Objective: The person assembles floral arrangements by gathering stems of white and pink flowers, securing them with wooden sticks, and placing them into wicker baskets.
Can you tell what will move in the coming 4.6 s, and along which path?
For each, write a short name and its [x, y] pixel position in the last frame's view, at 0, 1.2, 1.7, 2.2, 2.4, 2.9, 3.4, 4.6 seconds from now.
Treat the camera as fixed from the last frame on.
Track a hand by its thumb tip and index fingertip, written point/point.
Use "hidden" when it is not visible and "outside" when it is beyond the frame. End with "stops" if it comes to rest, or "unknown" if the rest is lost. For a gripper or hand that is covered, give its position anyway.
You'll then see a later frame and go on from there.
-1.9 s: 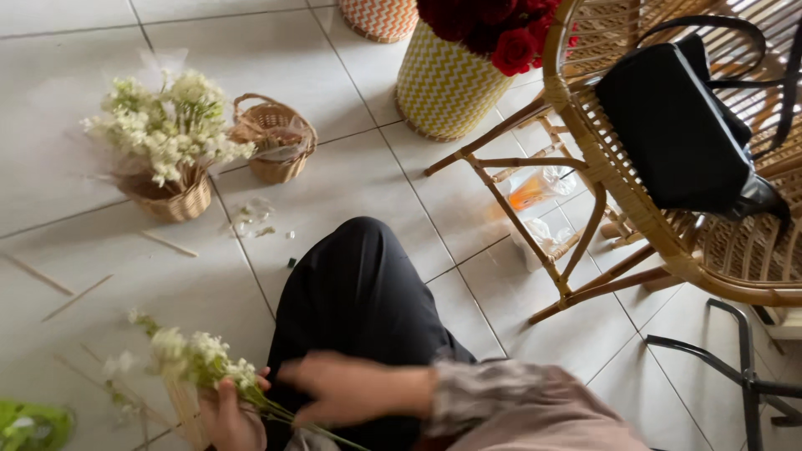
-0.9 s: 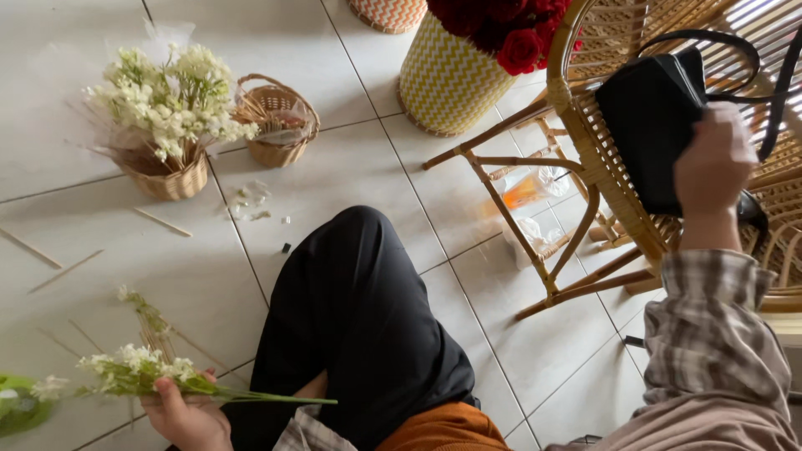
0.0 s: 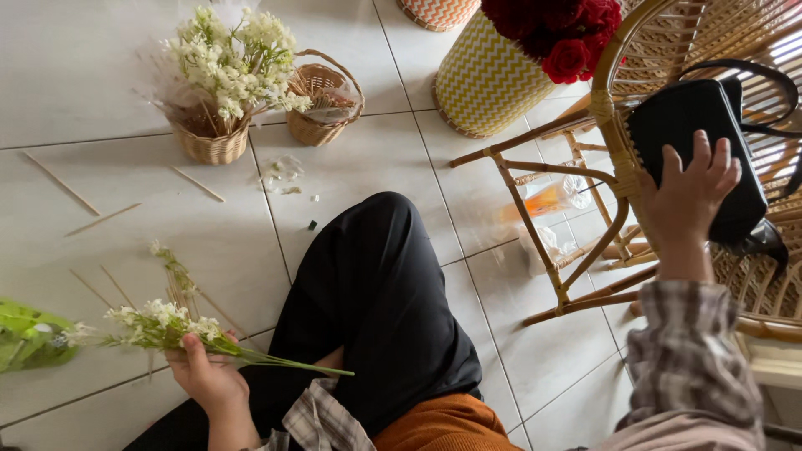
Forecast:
white flower stem: [200, 342] [155, 305] [148, 332] [169, 296] [173, 286] [176, 294] [161, 318] [197, 280]
right hand: [633, 171]/[662, 154] [181, 327]/[190, 330] [181, 349]/[156, 341] [198, 325]/[199, 327] [208, 324]/[202, 316] [211, 332]/[205, 320] [214, 350]/[194, 331] [223, 307]/[217, 305]

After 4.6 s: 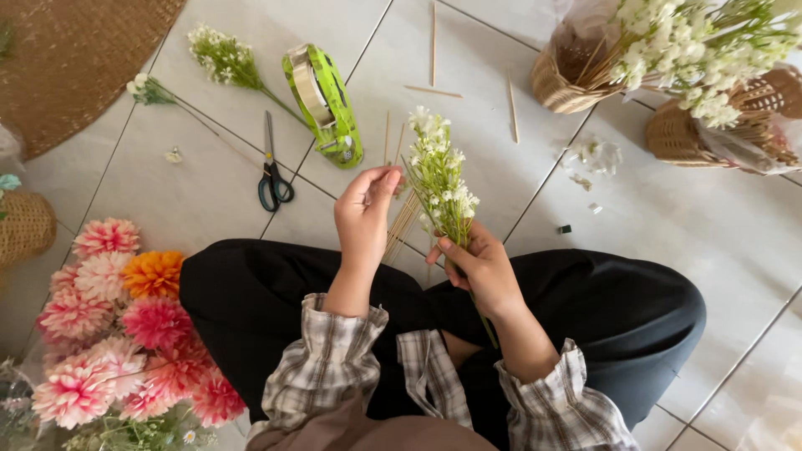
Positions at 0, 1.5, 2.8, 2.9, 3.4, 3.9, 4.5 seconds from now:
white flower stem: [446, 200] [456, 193] [448, 199] [447, 199] [455, 191] [465, 187] [457, 188]
left hand: [396, 173]/[398, 168] [468, 221]/[449, 222] [423, 212]/[415, 217] [422, 211]/[413, 221] [405, 198]/[404, 205] [465, 221]/[453, 216] [434, 212]/[427, 210]
right hand: [442, 238]/[440, 231] [443, 239]/[446, 222] [443, 249]/[447, 245] [442, 251]/[445, 246] [448, 238]/[451, 237] [450, 240]/[462, 223] [445, 237]/[441, 229]

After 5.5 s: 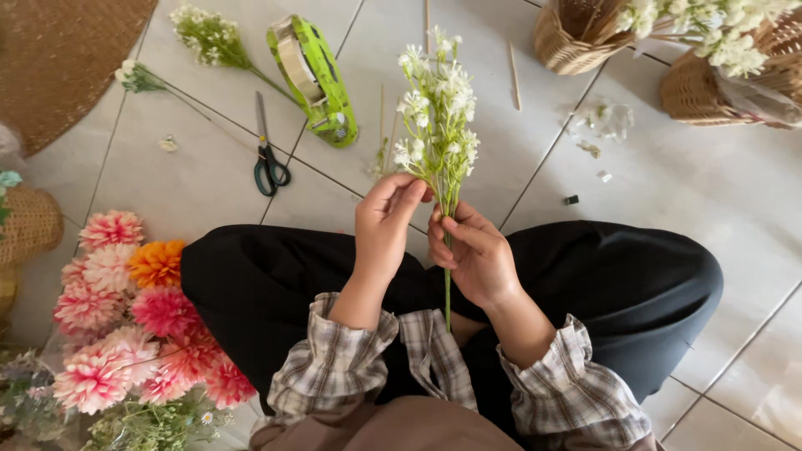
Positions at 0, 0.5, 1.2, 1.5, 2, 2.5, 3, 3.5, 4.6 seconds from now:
white flower stem: [445, 157] [433, 159] [444, 161] [441, 156] [451, 150] [430, 146] [421, 148] [398, 155] [423, 152]
left hand: [424, 184]/[429, 182] [416, 190]/[418, 196] [361, 173]/[357, 179] [410, 181]/[390, 177] [448, 199]/[439, 187] [434, 195]/[425, 188] [412, 180]/[408, 188] [343, 169]/[342, 178] [402, 190]/[408, 191]
right hand: [445, 218]/[435, 214] [448, 211]/[431, 222] [451, 214]/[437, 229] [450, 219]/[429, 224] [446, 215]/[432, 203] [442, 222]/[441, 205] [441, 222]/[440, 203] [424, 226]/[424, 209] [436, 221]/[439, 203]

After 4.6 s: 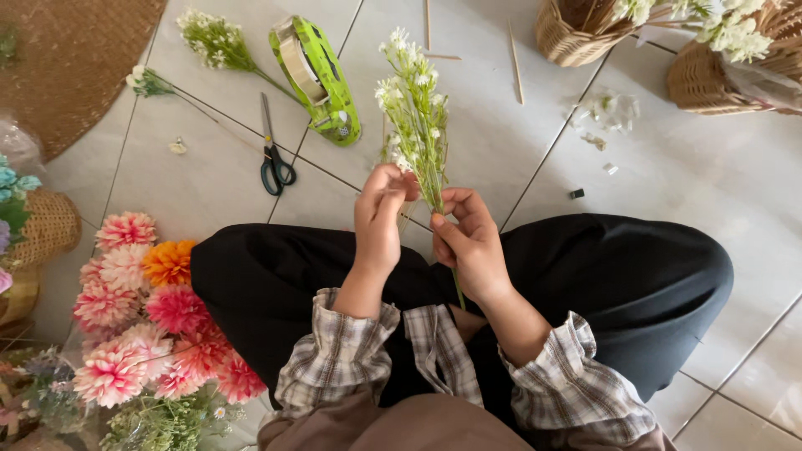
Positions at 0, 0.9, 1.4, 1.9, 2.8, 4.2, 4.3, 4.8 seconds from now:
white flower stem: [424, 148] [448, 139] [408, 160] [376, 183] [454, 137] [426, 146] [427, 143] [395, 154]
small white flower sprig: hidden [365, 135] [327, 165] [301, 163] [377, 170] hidden hidden hidden
left hand: [403, 186]/[409, 186] [399, 181]/[394, 152] [335, 166]/[348, 156] [310, 164]/[322, 165] [383, 178]/[384, 178] [434, 196]/[427, 198] [434, 195]/[425, 196] [393, 185]/[395, 189]
right hand: [437, 216]/[440, 198] [448, 208]/[457, 197] [419, 231]/[437, 209] [408, 244]/[416, 226] [454, 206]/[466, 187] [443, 215]/[441, 205] [438, 219]/[438, 208] [417, 217]/[417, 205]

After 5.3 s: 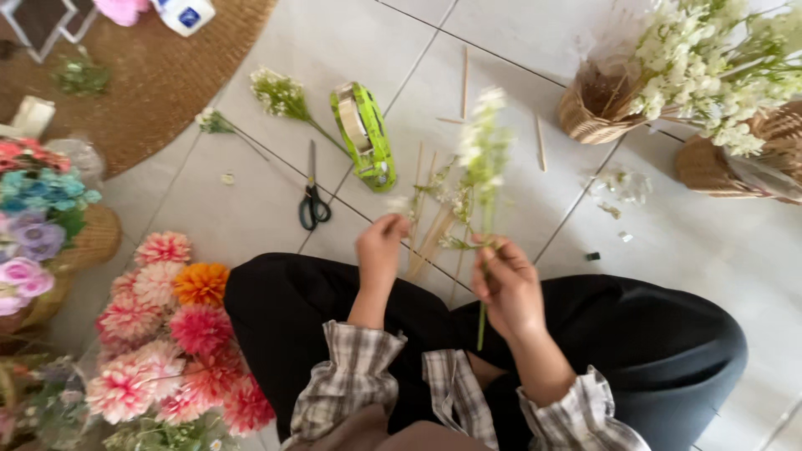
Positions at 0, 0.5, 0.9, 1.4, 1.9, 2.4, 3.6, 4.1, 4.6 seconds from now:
white flower stem: [485, 200] [456, 205] [435, 221] [454, 205] [444, 217] [432, 221] [435, 224] stops
left hand: [405, 219]/[402, 218] [447, 219]/[448, 217] [414, 213]/[420, 210] [396, 228]/[394, 221] [431, 221]/[436, 214] [420, 217]/[418, 217] [396, 221]/[393, 222] [407, 214]/[401, 199] [408, 218]/[402, 199]
right hand: [486, 247]/[478, 237] [461, 263]/[451, 250] [451, 268]/[442, 260] [462, 264]/[452, 253] [453, 267]/[442, 260] [451, 271]/[453, 266] [452, 273]/[444, 276] [449, 277]/[437, 281] [451, 283]/[438, 285]

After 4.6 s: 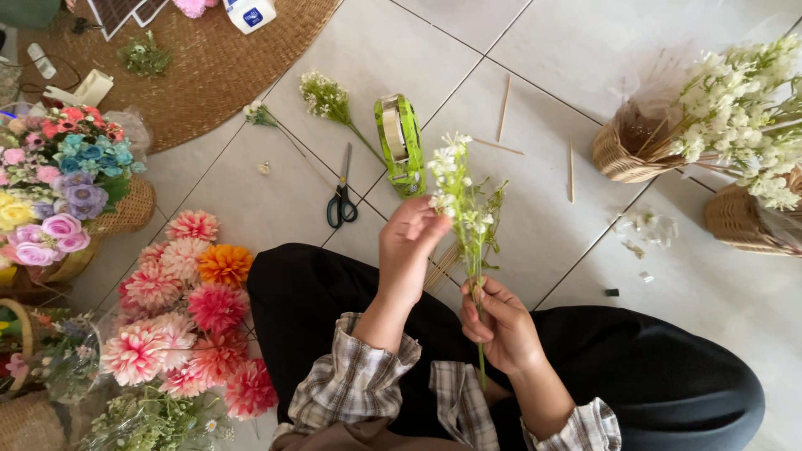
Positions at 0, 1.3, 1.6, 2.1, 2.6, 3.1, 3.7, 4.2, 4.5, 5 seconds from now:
white flower stem: [470, 236] [453, 242] [439, 253] [473, 246] [477, 243] [460, 244] [465, 243] [457, 256] [454, 256] [412, 272]
left hand: [448, 221]/[444, 203] [439, 213]/[438, 205] [306, 189]/[320, 191] [443, 232]/[443, 220] [469, 240]/[473, 236] [438, 225]/[442, 228] [409, 211]/[411, 214] [445, 216]/[452, 214] [429, 213]/[435, 212] [302, 182]/[310, 182]
right hand: [476, 291]/[464, 291] [467, 293]/[455, 296] [461, 301]/[455, 306] [478, 294]/[467, 294] [479, 291]/[465, 291] [472, 286]/[459, 287] [477, 292]/[466, 295] [470, 296]/[458, 296] [468, 295]/[456, 295] [439, 322]/[432, 328]

